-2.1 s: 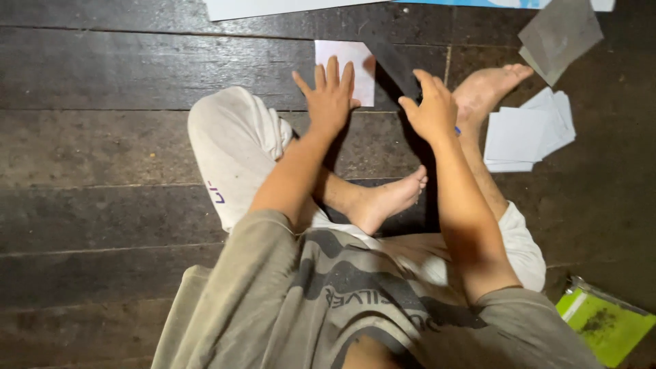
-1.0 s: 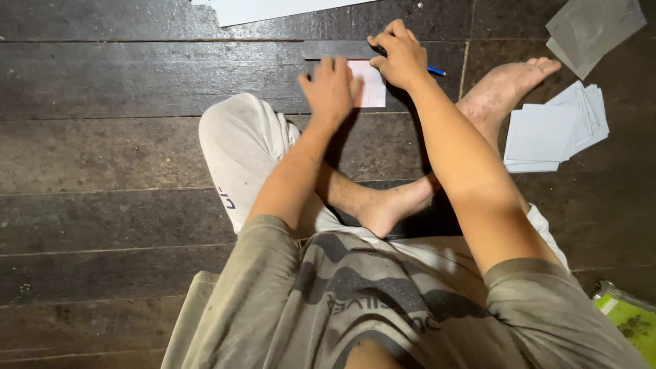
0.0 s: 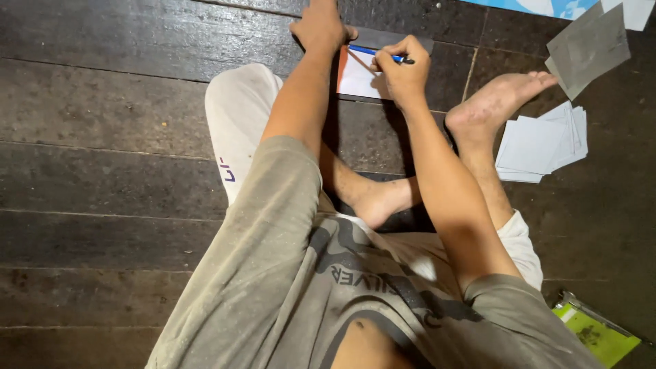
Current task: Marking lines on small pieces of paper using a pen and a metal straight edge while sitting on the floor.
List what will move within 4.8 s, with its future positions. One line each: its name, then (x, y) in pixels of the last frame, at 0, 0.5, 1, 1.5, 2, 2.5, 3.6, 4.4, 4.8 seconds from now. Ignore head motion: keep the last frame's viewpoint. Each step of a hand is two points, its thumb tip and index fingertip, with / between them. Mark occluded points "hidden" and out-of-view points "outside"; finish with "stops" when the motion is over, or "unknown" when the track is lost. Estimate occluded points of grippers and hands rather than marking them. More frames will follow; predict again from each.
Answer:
metal straight edge: (381, 39) (382, 37) (384, 46) (410, 135) (428, 184) (428, 184) (430, 169) (494, 131) (409, 62)
blue pen: (380, 54) (390, 58) (443, 86) (457, 152) (454, 166) (438, 189) hidden (585, 233) (412, 144)
small glossy paper square: (367, 70) (367, 70) (367, 70) (367, 70) (372, 74) (425, 116) (579, 99) stops
small glossy paper square: hidden hidden hidden hidden hidden hidden (522, 171) (596, 157) (391, 89)
left hand: (352, 35)/(333, 6) (353, 34)/(334, 15) (352, 34)/(339, 7) (378, 128)/(372, 102) (373, 91)/(350, 29) (395, 96)/(396, 67) (379, 148)/(384, 137) (395, 133)/(393, 108) (329, 78)/(316, 48)
right hand: (382, 55)/(393, 57) (392, 57)/(399, 64) (447, 84)/(452, 89) (462, 151)/(468, 148) (455, 170)/(463, 161) (468, 165)/(464, 149) (535, 150)/(566, 153) (595, 173)/(602, 175) (421, 98)/(428, 97)

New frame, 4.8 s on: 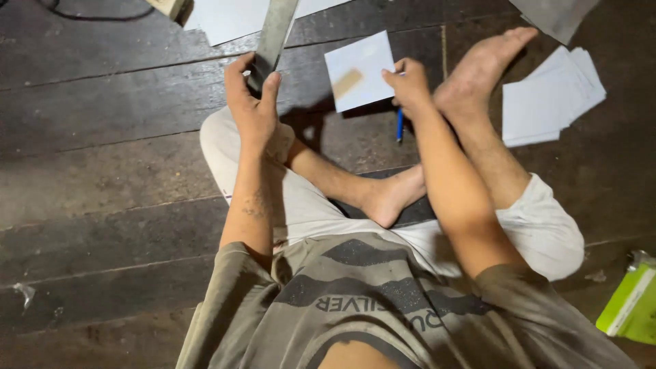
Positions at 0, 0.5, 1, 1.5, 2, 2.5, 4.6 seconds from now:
metal straight edge: (275, 33) (302, 25) (334, 45) (308, 27) (339, 54) (335, 44) (341, 54)
blue pen: (400, 116) (373, 76) (373, 94) (403, 118) (402, 113) (400, 111) (405, 68)
small glossy paper square: (361, 71) (345, 73) (343, 74) (334, 76) stops
left hand: (277, 78)/(255, 57) (305, 64)/(288, 40) (322, 70)/(311, 50) (301, 54)/(288, 38) (325, 69)/(320, 53) (324, 60)/(318, 41) (315, 56)/(311, 38)
right hand: (393, 68)/(400, 65) (364, 74)/(373, 79) (356, 99)/(376, 80) (349, 107)/(357, 74) (354, 91)/(358, 68) (354, 89)/(358, 65) (406, 61)/(414, 57)

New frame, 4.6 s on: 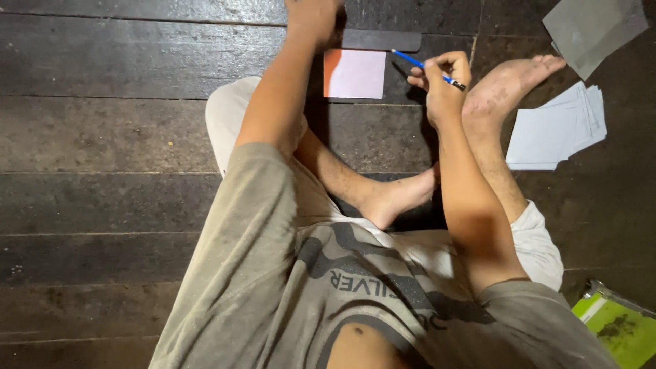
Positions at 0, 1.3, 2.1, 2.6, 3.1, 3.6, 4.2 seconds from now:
metal straight edge: (371, 40) (431, 96) (418, 86) (423, 87) (412, 60) (356, 47) (348, 30)
blue pen: (427, 69) (468, 122) (454, 112) (456, 113) (450, 91) (392, 46) (391, 31)
small glossy paper square: (355, 67) (374, 100) (361, 60) (354, 66) (353, 62) (346, 52) (342, 54)
left hand: (334, 38)/(334, 18) (356, 114)/(359, 81) (381, 97)/(381, 49) (350, 96)/(368, 61) (348, 87)/(354, 37) (346, 73)/(311, 29) (347, 73)/(318, 31)
right hand: (430, 62)/(439, 59) (435, 122)/(452, 106) (425, 116)/(441, 98) (427, 115)/(442, 96) (418, 95)/(434, 75) (380, 61)/(376, 38) (369, 39)/(369, 18)

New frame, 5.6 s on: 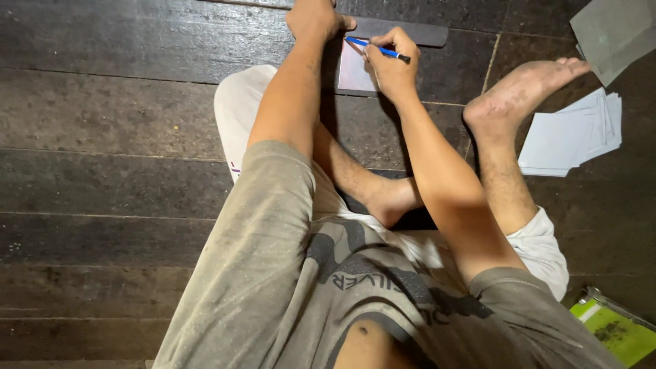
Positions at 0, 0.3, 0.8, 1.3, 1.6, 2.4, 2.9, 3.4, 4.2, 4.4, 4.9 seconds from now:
metal straight edge: (396, 33) (395, 32) (398, 24) (417, 107) (425, 116) (450, 100) (441, 92) (399, 58) (392, 39) (392, 37) (391, 29)
blue pen: (377, 49) (380, 48) (456, 65) (446, 133) (462, 137) (461, 139) (455, 128) (442, 81) (402, 45) (398, 37) (402, 26)
left hand: (352, 23)/(330, 18) (351, 24)/(330, 16) (355, 27)/(343, 8) (377, 113)/(381, 91) (399, 78)/(397, 51) (380, 95)/(375, 60) (381, 85)/(379, 39) (379, 83)/(345, 40) (381, 81)/(340, 28) (378, 74)/(340, 24) (346, 25)/(326, 6)
right hand: (371, 48)/(379, 48) (375, 48)/(384, 47) (479, 66)/(534, 67) (425, 130)/(440, 95) (444, 131)/(455, 112) (445, 127)/(468, 114) (439, 117)/(458, 104) (414, 83)/(429, 68) (390, 49)/(397, 32) (387, 47)/(396, 29) (396, 24)/(399, 18)

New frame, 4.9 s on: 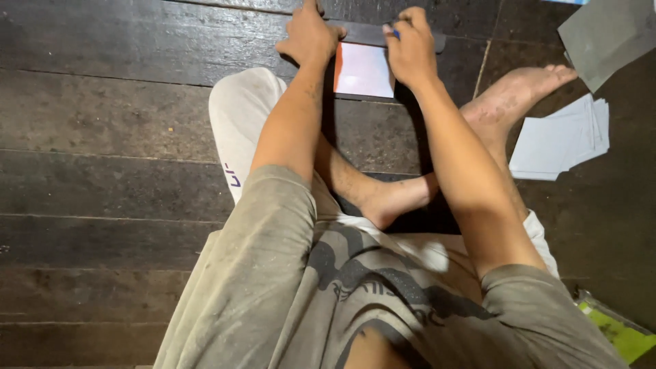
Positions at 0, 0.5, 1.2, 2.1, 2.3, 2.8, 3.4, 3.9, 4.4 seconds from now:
metal straight edge: (384, 36) (388, 38) (388, 35) (404, 104) (423, 126) (455, 110) (448, 103) (443, 101) (437, 100)
blue pen: (396, 33) (378, 52) (382, 51) (450, 113) (451, 115) (486, 131) (472, 130) (467, 132) (464, 128)
small glossy paper square: (365, 64) (365, 64) (365, 64) (365, 64) (365, 64) (363, 82) (375, 68) (368, 75) (370, 72)
left hand: (340, 31)/(320, 12) (341, 35)/(317, 11) (338, 31)/(321, 22) (359, 110)/(358, 93) (388, 130)/(388, 114) (362, 108)/(358, 70) (377, 80)/(348, 41) (395, 110)/(383, 76) (391, 96)/(390, 55)
right hand: (389, 31)/(393, 25) (374, 35)/(367, 50) (371, 48)/(379, 50) (419, 133)/(431, 98) (428, 137)/(429, 108) (452, 132)/(472, 111) (442, 129)/(463, 110) (432, 130)/(456, 110) (434, 129)/(454, 108)

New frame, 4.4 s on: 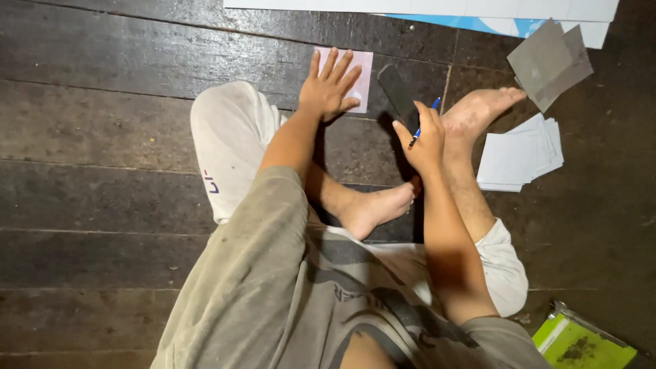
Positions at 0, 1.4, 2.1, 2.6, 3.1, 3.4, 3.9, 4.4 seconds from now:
metal straight edge: (400, 98) (364, 69) (344, 54) (350, 55) (357, 59) (359, 58) (357, 57) hidden
blue pen: (424, 123) (394, 78) (380, 47) (382, 47) (349, 72) (343, 66) (356, 67) (419, 96)
left hand: (361, 101)/(358, 65) (327, 87)/(305, 24) (326, 86)/(308, 45) (315, 48)/(304, 40) (315, 50)/(298, 30) (317, 47)/(292, 33) (316, 45)/(296, 44) unknown
right hand: (399, 125)/(415, 105) (372, 89)/(376, 62) (355, 61)/(360, 53) (354, 62)/(362, 54) (344, 63)/(341, 61) (335, 67)/(342, 64) (349, 66)/(358, 65) (414, 89)/(421, 83)

